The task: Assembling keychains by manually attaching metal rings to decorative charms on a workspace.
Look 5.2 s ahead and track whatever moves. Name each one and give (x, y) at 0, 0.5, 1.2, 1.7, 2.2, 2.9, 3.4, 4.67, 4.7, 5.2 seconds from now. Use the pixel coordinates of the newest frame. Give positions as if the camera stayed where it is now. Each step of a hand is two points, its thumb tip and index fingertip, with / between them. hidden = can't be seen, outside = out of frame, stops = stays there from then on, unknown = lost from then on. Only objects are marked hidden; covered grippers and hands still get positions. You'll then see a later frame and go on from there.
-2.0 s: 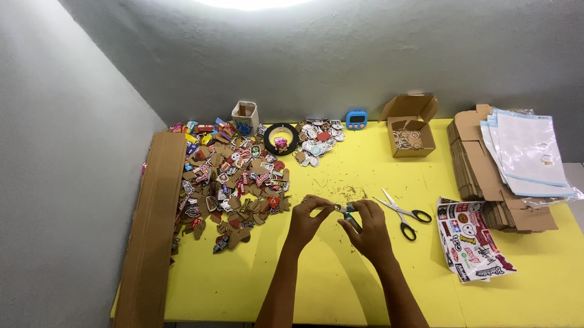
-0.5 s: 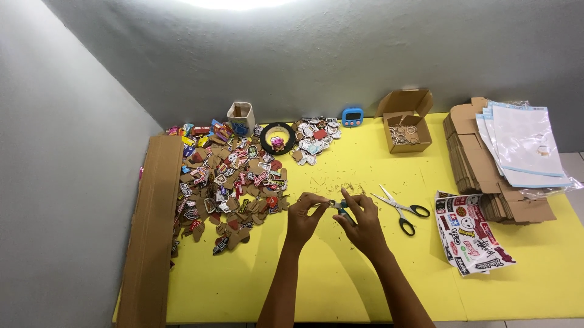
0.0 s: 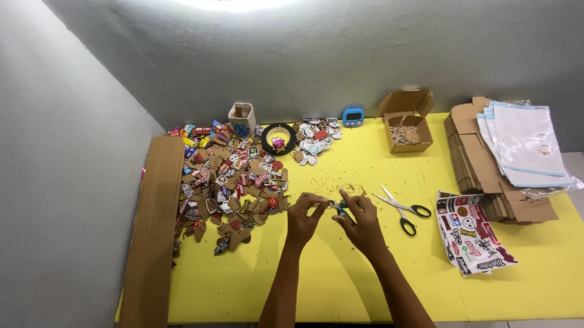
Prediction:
teal-handled cutting pliers: (342, 210) (343, 210) (346, 208) (353, 205) (353, 204) (350, 209) (346, 211) stops
left hand: (327, 203)/(327, 203) (326, 203)/(326, 203) (331, 207)/(330, 205) (337, 210)/(337, 208) (338, 211)/(338, 210) (336, 206)/(334, 205) (332, 204)/(331, 202) stops
right hand: (333, 216)/(341, 192) (332, 216)/(341, 189) (332, 216)/(340, 200) (342, 208)/(345, 206) (342, 210)/(345, 206) (338, 213)/(343, 207) (336, 217)/(344, 197) (332, 215)/(346, 193) stops

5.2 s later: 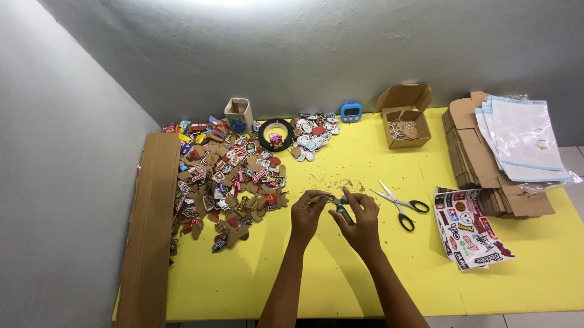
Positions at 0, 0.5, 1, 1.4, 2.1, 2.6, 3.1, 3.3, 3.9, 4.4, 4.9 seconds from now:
teal-handled cutting pliers: (340, 206) (340, 206) (339, 205) (339, 205) (341, 206) (341, 206) (341, 207) (341, 207) (340, 207) (342, 207) (353, 201)

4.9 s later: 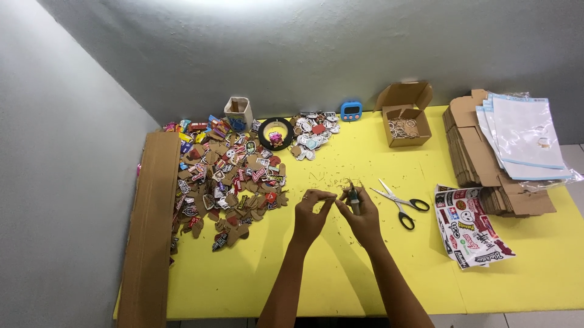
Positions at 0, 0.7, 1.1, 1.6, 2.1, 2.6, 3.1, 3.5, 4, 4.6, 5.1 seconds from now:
teal-handled cutting pliers: (354, 200) (355, 200) (357, 200) (350, 204) (349, 204) (347, 205) (348, 206) (351, 208) (362, 202) (364, 203) (369, 207)
left hand: (333, 198)/(332, 197) (342, 206)/(339, 201) (340, 201)/(340, 201) (334, 198)/(334, 197) (334, 199)/(333, 198) (332, 202)/(332, 199) (332, 201)/(333, 200) (335, 201)/(336, 200) (335, 207)/(335, 204) (336, 210)/(335, 203) (323, 198)/(320, 194)
right hand: (336, 202)/(343, 192) (341, 202)/(344, 194) (343, 201)/(346, 193) (338, 209)/(348, 186) (337, 212)/(347, 185) (337, 214)/(345, 186) (338, 214)/(345, 187) (336, 217)/(342, 197) (352, 207)/(353, 195) (356, 206)/(357, 195) (359, 208)/(373, 197)

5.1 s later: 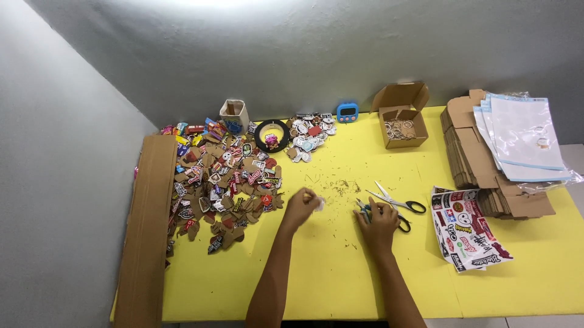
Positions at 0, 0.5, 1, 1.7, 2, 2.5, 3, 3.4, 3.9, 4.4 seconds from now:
teal-handled cutting pliers: (365, 210) (374, 207) (378, 207) (375, 207) stops
left hand: (319, 200)/(315, 196) (308, 179)/(302, 173) (308, 195)/(306, 189) (307, 195)/(307, 189) (309, 198)/(308, 190) (308, 198)/(306, 191) (270, 188)/(268, 184) (224, 199)/(225, 194) (227, 188)/(228, 185) (292, 190)/(291, 187)
right hand: (355, 211)/(370, 200) (361, 208)/(380, 195) (367, 212)/(366, 202) (360, 215)/(364, 215) (367, 214)/(363, 211) (370, 213)/(363, 210) (374, 211)/(370, 205) (390, 213)/(381, 203) (392, 212)/(382, 203) (397, 219)/(391, 206)

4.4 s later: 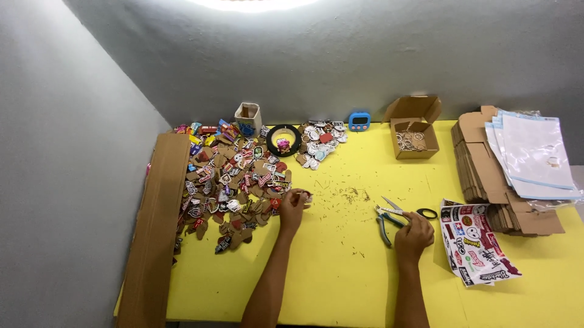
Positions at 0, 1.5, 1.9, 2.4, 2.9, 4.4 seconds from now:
black-handled scissors: (404, 214) (406, 218) (406, 208) (357, 199) (360, 200) (342, 209)
red and white cardboard-backed charm: (305, 197) (315, 203) (316, 206) (321, 210) (329, 200) (330, 198)
left hand: (305, 194)/(304, 191) (316, 203)/(312, 197) (317, 206)/(317, 200) (327, 210)/(327, 201) (332, 202)/(328, 194) (335, 198)/(326, 195)
right hand: (409, 228)/(403, 216) (416, 241)/(419, 214) (404, 232)/(409, 209) (339, 212)/(347, 201) (343, 213)/(344, 202) (335, 224)/(326, 216)

